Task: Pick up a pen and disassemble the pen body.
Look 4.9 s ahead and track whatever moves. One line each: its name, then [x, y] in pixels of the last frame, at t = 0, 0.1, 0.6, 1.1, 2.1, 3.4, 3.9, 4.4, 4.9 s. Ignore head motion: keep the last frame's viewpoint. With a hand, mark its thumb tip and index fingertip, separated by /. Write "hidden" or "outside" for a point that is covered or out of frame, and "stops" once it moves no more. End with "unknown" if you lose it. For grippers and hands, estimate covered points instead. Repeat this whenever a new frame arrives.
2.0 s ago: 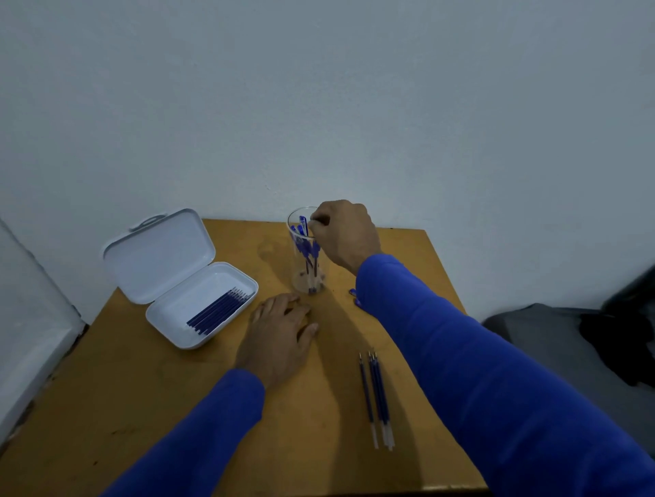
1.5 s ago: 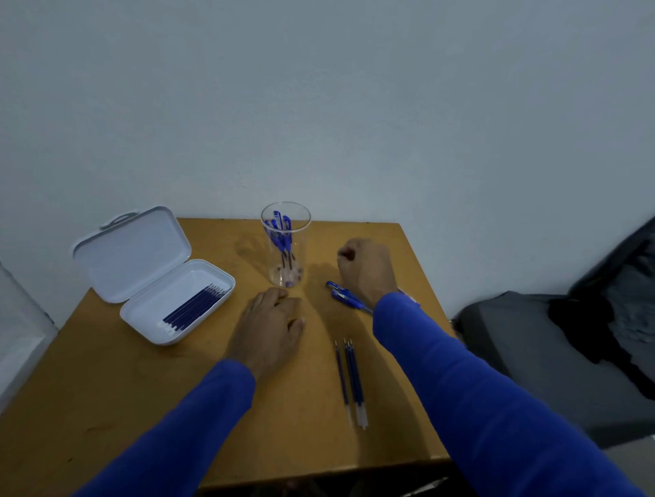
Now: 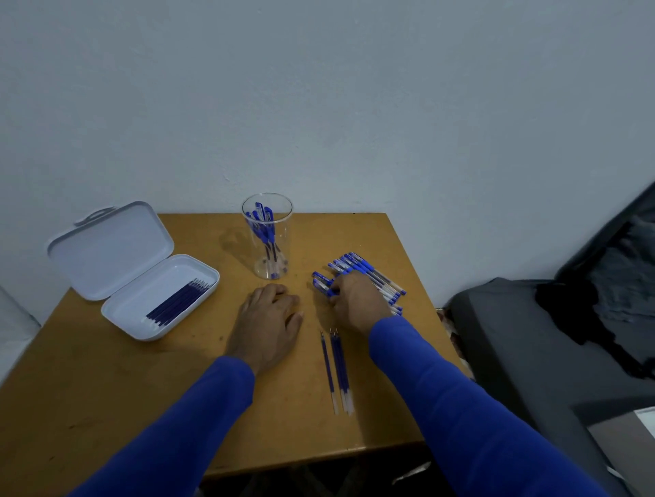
blue gel pen with clear barrel: [334, 291] [332, 287] [266, 318] [227, 360] [226, 375] stops
clear pen cap with blue clip: [320, 284] [318, 278] [267, 276] [243, 341] [251, 355] [268, 338] [246, 344] stops
left hand: [301, 309]/[297, 293] [300, 310]/[296, 293] [242, 325]/[250, 310] [223, 366]/[224, 340] [229, 372]/[236, 371] [229, 370]/[235, 357] [233, 378]/[234, 355] stops
right hand: [335, 301]/[335, 292] [333, 290]/[332, 285] [263, 300]/[266, 265] [236, 344]/[239, 342] [245, 360]/[245, 355] [265, 339]/[269, 325] [244, 347]/[253, 364] [248, 349]/[254, 356] [247, 350]/[249, 361]

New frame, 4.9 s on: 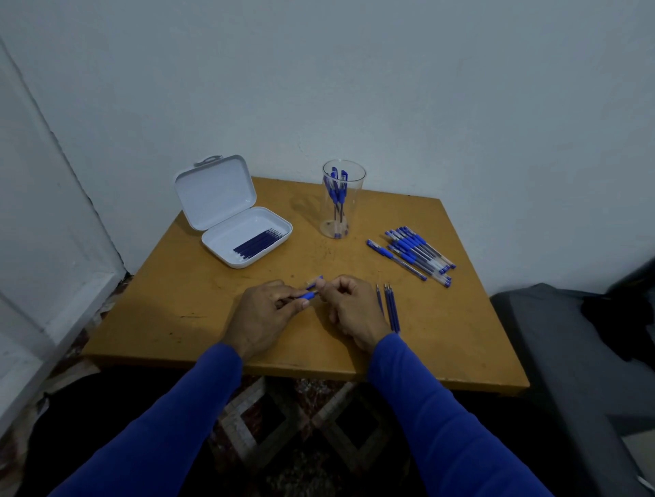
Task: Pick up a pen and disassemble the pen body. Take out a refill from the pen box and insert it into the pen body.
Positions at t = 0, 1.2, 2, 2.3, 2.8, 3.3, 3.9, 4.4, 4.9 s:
blue gel pen with clear barrel: [303, 297] [301, 296] [302, 294] [301, 294] [301, 294] [303, 295] [319, 294] [320, 294] [314, 288]
blue ink refill: hidden [322, 291] [320, 288] [333, 282] [339, 277] [362, 289] [378, 293] [376, 292] [355, 306]
left hand: [305, 300]/[306, 287] [306, 300]/[307, 288] [305, 298]/[307, 287] [305, 297]/[307, 287] [305, 298]/[306, 287] [307, 296]/[307, 286] [324, 292]/[320, 280] [324, 293]/[321, 280] [320, 288]/[320, 277]
right hand: [321, 281]/[320, 292] [322, 290]/[323, 284] [328, 282]/[323, 286] [327, 288]/[332, 279] [346, 269]/[335, 273] [367, 264]/[363, 265] [385, 293]/[390, 294] [377, 294]/[391, 289] [374, 282]/[379, 282]

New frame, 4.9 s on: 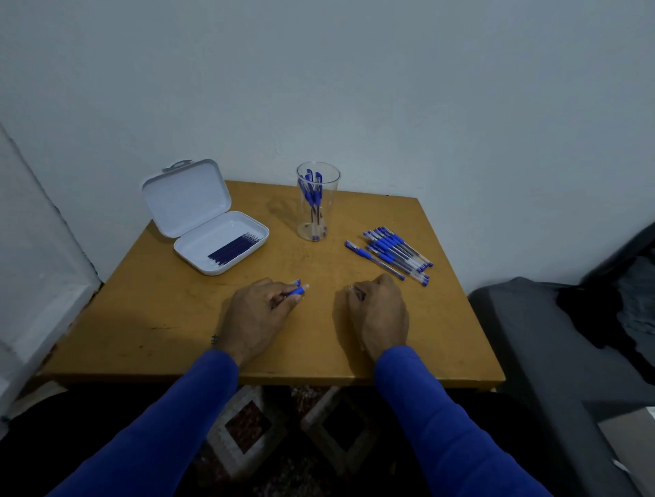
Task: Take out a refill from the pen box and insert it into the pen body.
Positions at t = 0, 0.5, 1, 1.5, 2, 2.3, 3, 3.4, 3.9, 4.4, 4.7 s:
blue gel pen with clear barrel: [291, 293] [202, 271] [166, 269] [167, 271] [170, 268] [203, 276] [288, 294] stops
blue ink refill: [334, 309] [311, 325] stops
blue ink refill: hidden hidden hidden hidden [209, 244] [221, 243] [328, 258] [339, 264] [339, 266] [316, 279] [306, 285]
left hand: [296, 292]/[297, 281] [210, 272]/[207, 264] [171, 268]/[169, 260] [171, 268]/[170, 258] [173, 269]/[170, 259] [207, 277]/[206, 266] [293, 294]/[296, 282] [294, 299]/[296, 285] [292, 299]/[296, 285] stops
right hand: [352, 284]/[357, 283] [248, 251]/[245, 252] [227, 249]/[216, 245] [222, 249]/[211, 244] [220, 239]/[206, 232] [245, 236]/[232, 241] [318, 267]/[312, 274] [330, 267]/[325, 271] [327, 270]/[323, 276] [313, 273]/[308, 287] [314, 273]/[309, 287]

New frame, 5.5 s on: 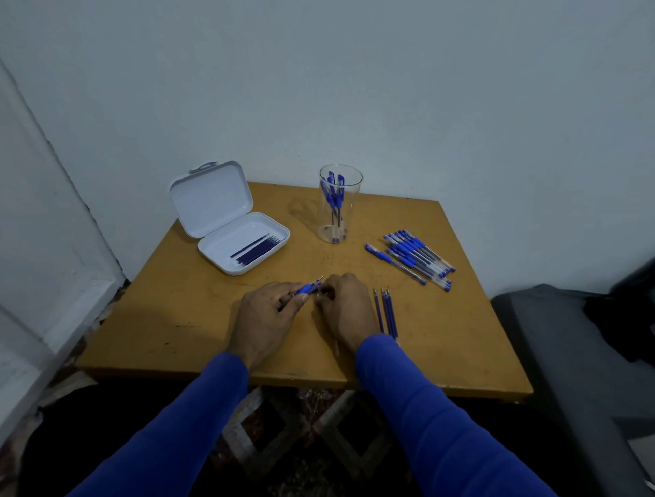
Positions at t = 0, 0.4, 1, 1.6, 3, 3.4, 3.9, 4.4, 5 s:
blue ink refill: [330, 326] [325, 331] [322, 298] hidden hidden hidden hidden [376, 299] [376, 299]
right hand: [319, 292]/[319, 286] [305, 292]/[318, 286] [321, 298]/[322, 282] [352, 297]/[353, 276] [329, 286]/[322, 280] [323, 290]/[316, 288] [323, 291]/[316, 288] [323, 292]/[318, 288] [321, 277]/[320, 298]

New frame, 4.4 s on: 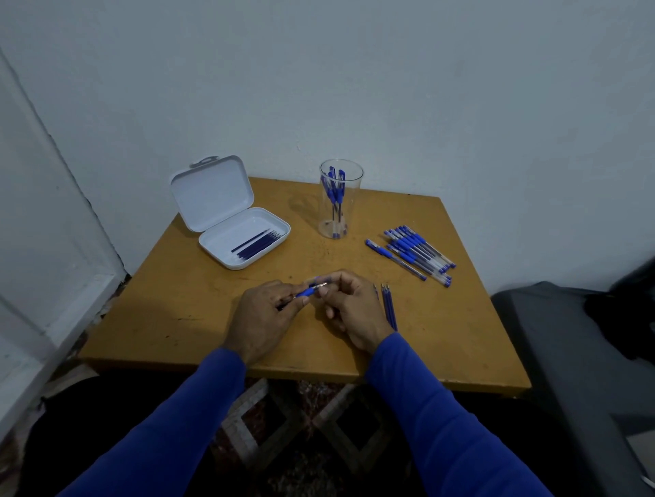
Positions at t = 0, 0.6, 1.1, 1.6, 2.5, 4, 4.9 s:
clear pen cap with blue clip: [314, 281] [314, 281] [314, 281] [314, 281] [315, 278] [330, 277] [327, 282]
right hand: [323, 286]/[318, 283] [321, 272]/[320, 292] [320, 280]/[317, 278] [320, 285]/[315, 288] [315, 283]/[310, 263] [330, 275]/[332, 267] [323, 280]/[324, 279]

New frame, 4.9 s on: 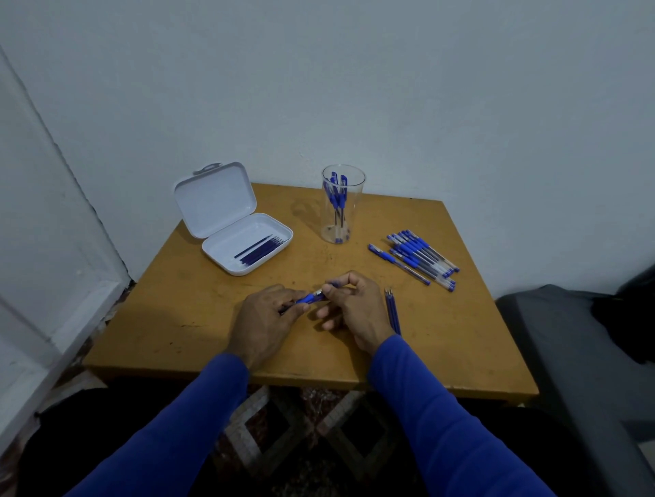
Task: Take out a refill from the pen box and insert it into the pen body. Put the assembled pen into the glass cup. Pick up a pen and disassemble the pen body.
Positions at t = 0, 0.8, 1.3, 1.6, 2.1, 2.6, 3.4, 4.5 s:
blue gel pen with clear barrel: [305, 300] [307, 297] [356, 197] [369, 134] [353, 200] stops
clear pen cap with blue clip: [330, 288] [327, 286] [372, 174] [387, 108] [372, 149] [360, 181] stops
capped blue gel pen: [398, 264] [398, 264] [398, 264] [398, 264] [398, 264] [398, 264] [386, 253] [317, 266]
left hand: [305, 302]/[306, 288] [307, 301]/[309, 288] [331, 268]/[327, 249] [346, 258]/[341, 253] [345, 260]/[342, 250] [343, 261]/[342, 253] [356, 267]/[355, 255] [297, 273]/[306, 269]
right hand: [325, 286]/[327, 284] [317, 288]/[325, 279] [366, 177]/[367, 157] [383, 115]/[385, 90] [353, 169]/[352, 165] [373, 170]/[367, 175] [391, 265]/[390, 250] [311, 268]/[322, 243]

